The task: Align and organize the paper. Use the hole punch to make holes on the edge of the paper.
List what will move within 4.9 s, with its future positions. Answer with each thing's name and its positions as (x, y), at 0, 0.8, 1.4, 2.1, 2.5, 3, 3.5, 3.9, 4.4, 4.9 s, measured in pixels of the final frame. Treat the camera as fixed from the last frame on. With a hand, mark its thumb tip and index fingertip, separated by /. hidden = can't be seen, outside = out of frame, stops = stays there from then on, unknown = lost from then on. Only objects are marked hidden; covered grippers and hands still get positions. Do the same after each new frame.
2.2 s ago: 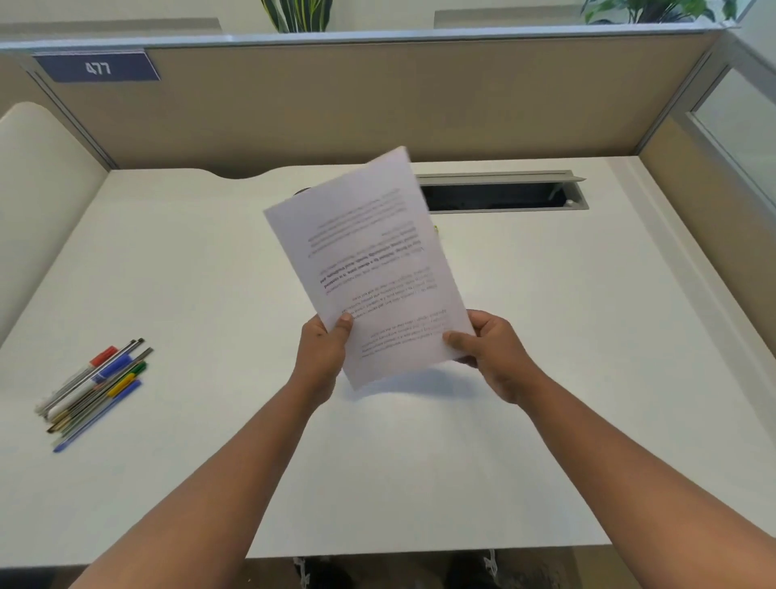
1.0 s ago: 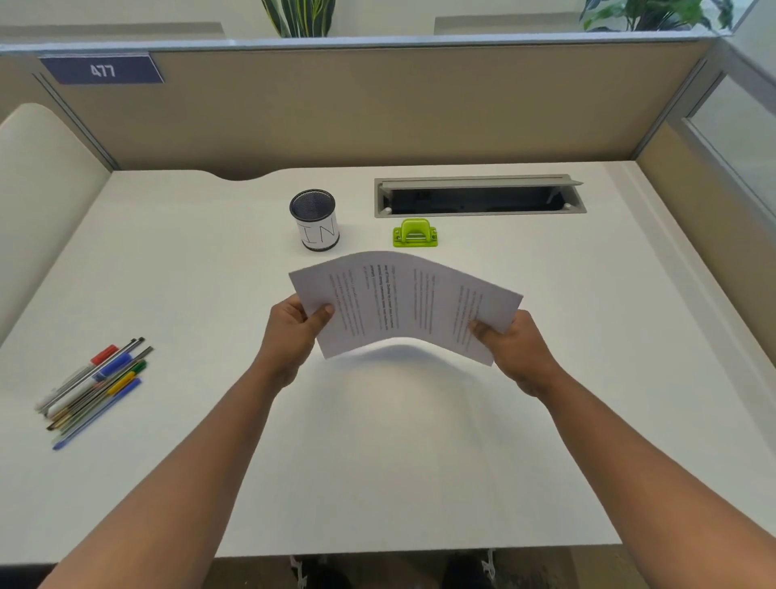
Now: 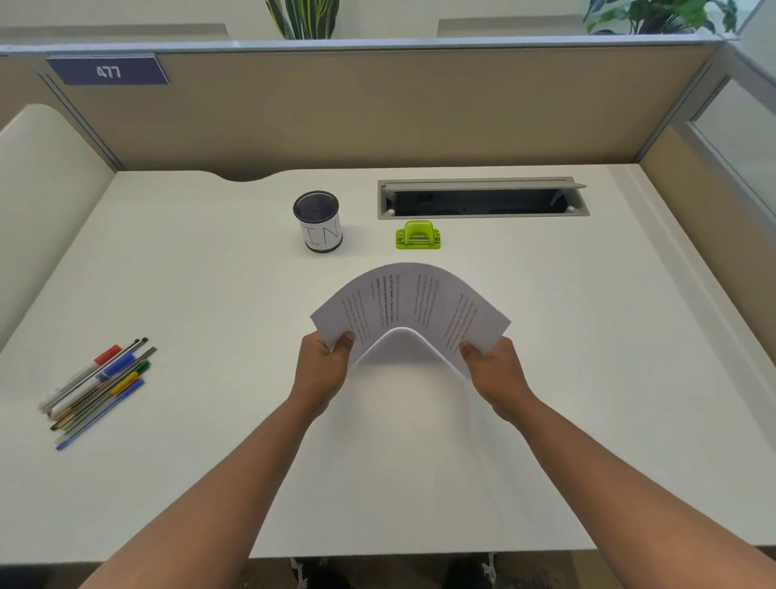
stack of printed white paper: (407, 298) (427, 285) (483, 302) (469, 293) (471, 293) (454, 320) (444, 353) stops
green hole punch: (418, 236) (418, 236) (418, 236) (424, 234) (420, 233) (371, 299) (367, 353) (374, 358) stops
left hand: (346, 331)/(355, 324) (376, 323)/(373, 304) (389, 289)/(368, 276) (423, 219)/(418, 223) (420, 221)/(410, 230) (366, 290)/(358, 295) (363, 340)/(353, 345) (368, 346)/(358, 352) stops
right hand: (465, 342)/(460, 331) (439, 325)/(443, 304) (482, 334)/(487, 319) (468, 319)/(472, 307) (479, 318)/(480, 306) (478, 346)/(473, 331) (475, 371)/(465, 356) stops

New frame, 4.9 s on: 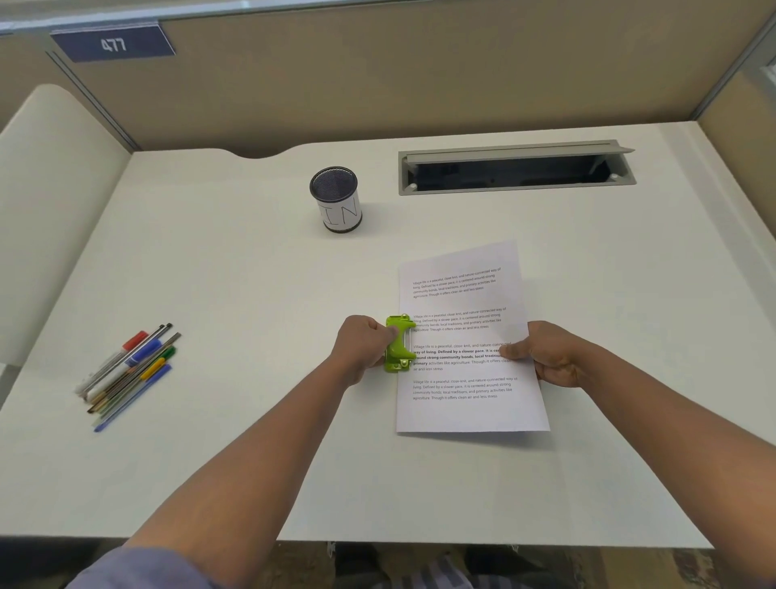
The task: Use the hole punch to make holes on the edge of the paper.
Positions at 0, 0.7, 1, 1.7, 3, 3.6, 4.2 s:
stack of printed white paper: (467, 339) (466, 339) (466, 339) (465, 339) (465, 338) (487, 337) (523, 322)
left hand: (393, 329)/(383, 338) (399, 333)/(382, 334) (414, 340)/(388, 326) (403, 340)/(384, 328) (404, 345)/(379, 331) (408, 344)/(375, 330) (463, 305)/(424, 275)
right hand: (500, 357)/(488, 341) (500, 357)/(488, 340) (500, 357)/(489, 341) (498, 357)/(487, 341) (499, 356)/(486, 341) (522, 356)/(512, 338) (556, 342)/(545, 322)

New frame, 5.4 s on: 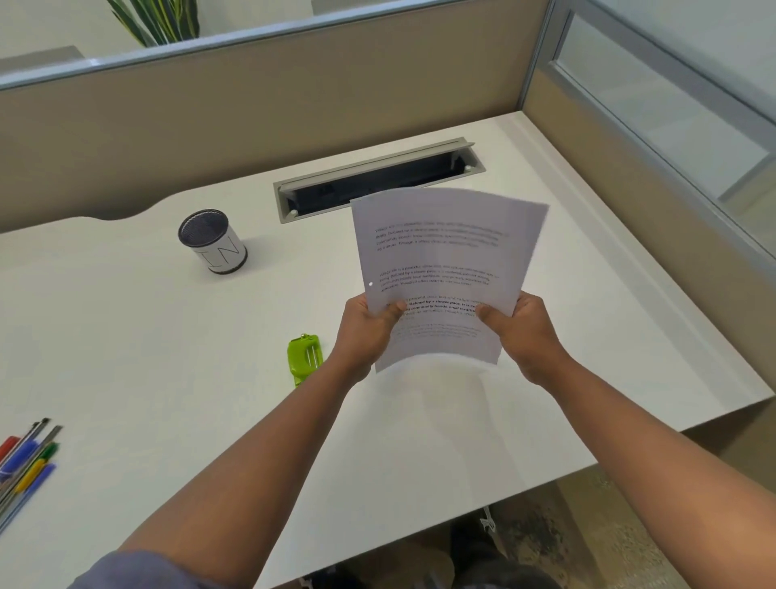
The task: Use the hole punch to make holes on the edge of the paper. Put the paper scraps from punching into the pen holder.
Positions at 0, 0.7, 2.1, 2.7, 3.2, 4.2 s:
stack of printed white paper: (443, 282) (516, 299) (544, 297) (559, 291) stops
left hand: (400, 301)/(407, 291) (490, 316)/(467, 280) (519, 310)/(501, 280) (417, 319)/(414, 306) (305, 353)/(287, 345) (312, 357)/(286, 358)
right hand: (479, 304)/(474, 291) (568, 289)/(571, 269) (546, 300)/(554, 271) (431, 331)/(433, 290) (321, 392)/(318, 325) (320, 396)/(314, 332)

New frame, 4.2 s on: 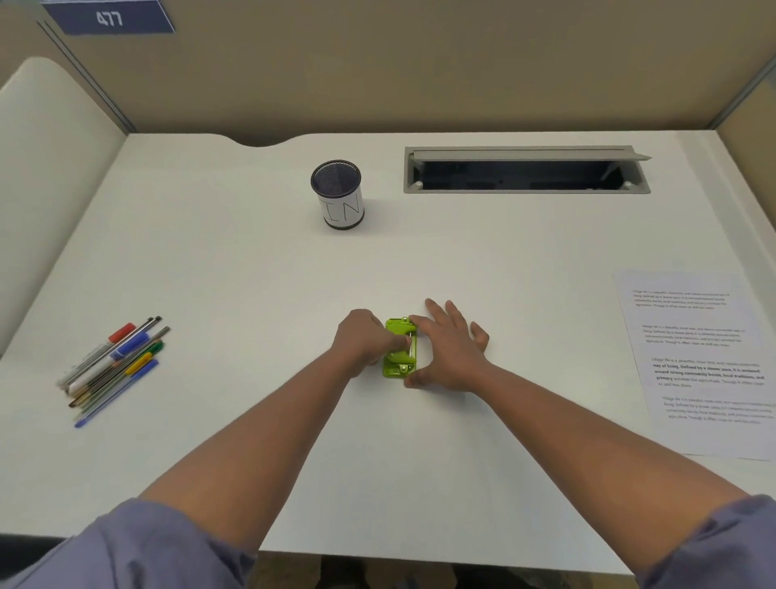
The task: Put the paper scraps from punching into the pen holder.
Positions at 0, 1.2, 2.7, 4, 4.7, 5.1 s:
green hole punch: (400, 347) (291, 342) stops
tiny white paper scrap: hidden (407, 374) hidden (339, 177) hidden hidden
left hand: (409, 344)/(382, 337) (288, 341)/(272, 334) (342, 334)/(347, 311) stops
right hand: (405, 385)/(413, 317) (406, 398)/(417, 311) (416, 368)/(415, 374) (348, 175)/(344, 172) (361, 210)/(362, 206) (410, 313)/(398, 315)

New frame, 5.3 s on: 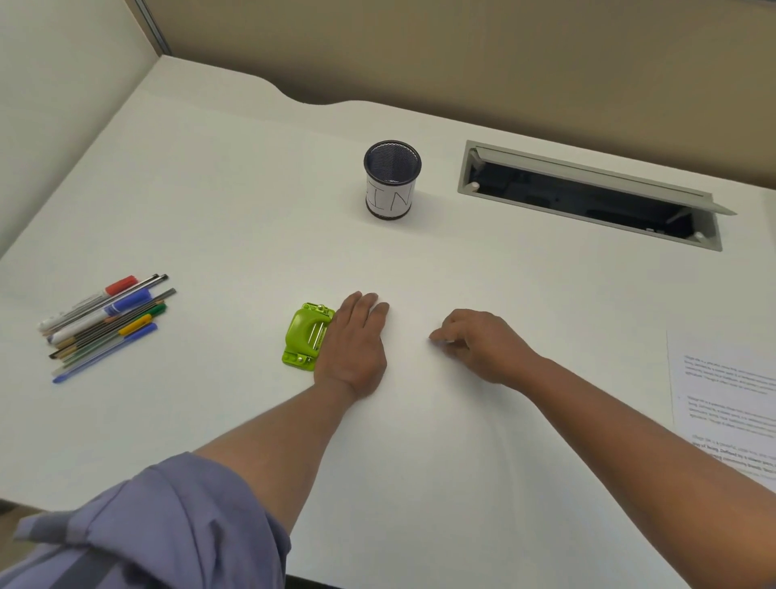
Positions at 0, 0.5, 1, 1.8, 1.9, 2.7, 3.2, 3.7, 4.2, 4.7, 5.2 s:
green hole punch: (308, 335) (308, 335) (308, 335) (308, 335) (308, 335) (308, 335) (308, 335) (309, 335) (383, 312) (494, 274) (493, 252)
left hand: (369, 337)/(377, 309) (369, 337)/(376, 308) (371, 334)/(376, 307) (369, 338)/(378, 311) (371, 336)/(379, 311) (370, 340)/(379, 308) (366, 348)/(381, 324) (324, 354)/(284, 335) (386, 335)/(379, 311) (478, 286)/(488, 260) (479, 264)/(485, 240)
right hand: (446, 347)/(432, 344) (452, 340)/(444, 348) (466, 327)/(454, 332) (421, 168)/(412, 167) (414, 152)/(403, 152) (411, 189)/(416, 184) (434, 321)/(433, 316) (380, 348)/(369, 332) (399, 330)/(410, 290) (502, 294)/(516, 275) (503, 270)/(515, 259)

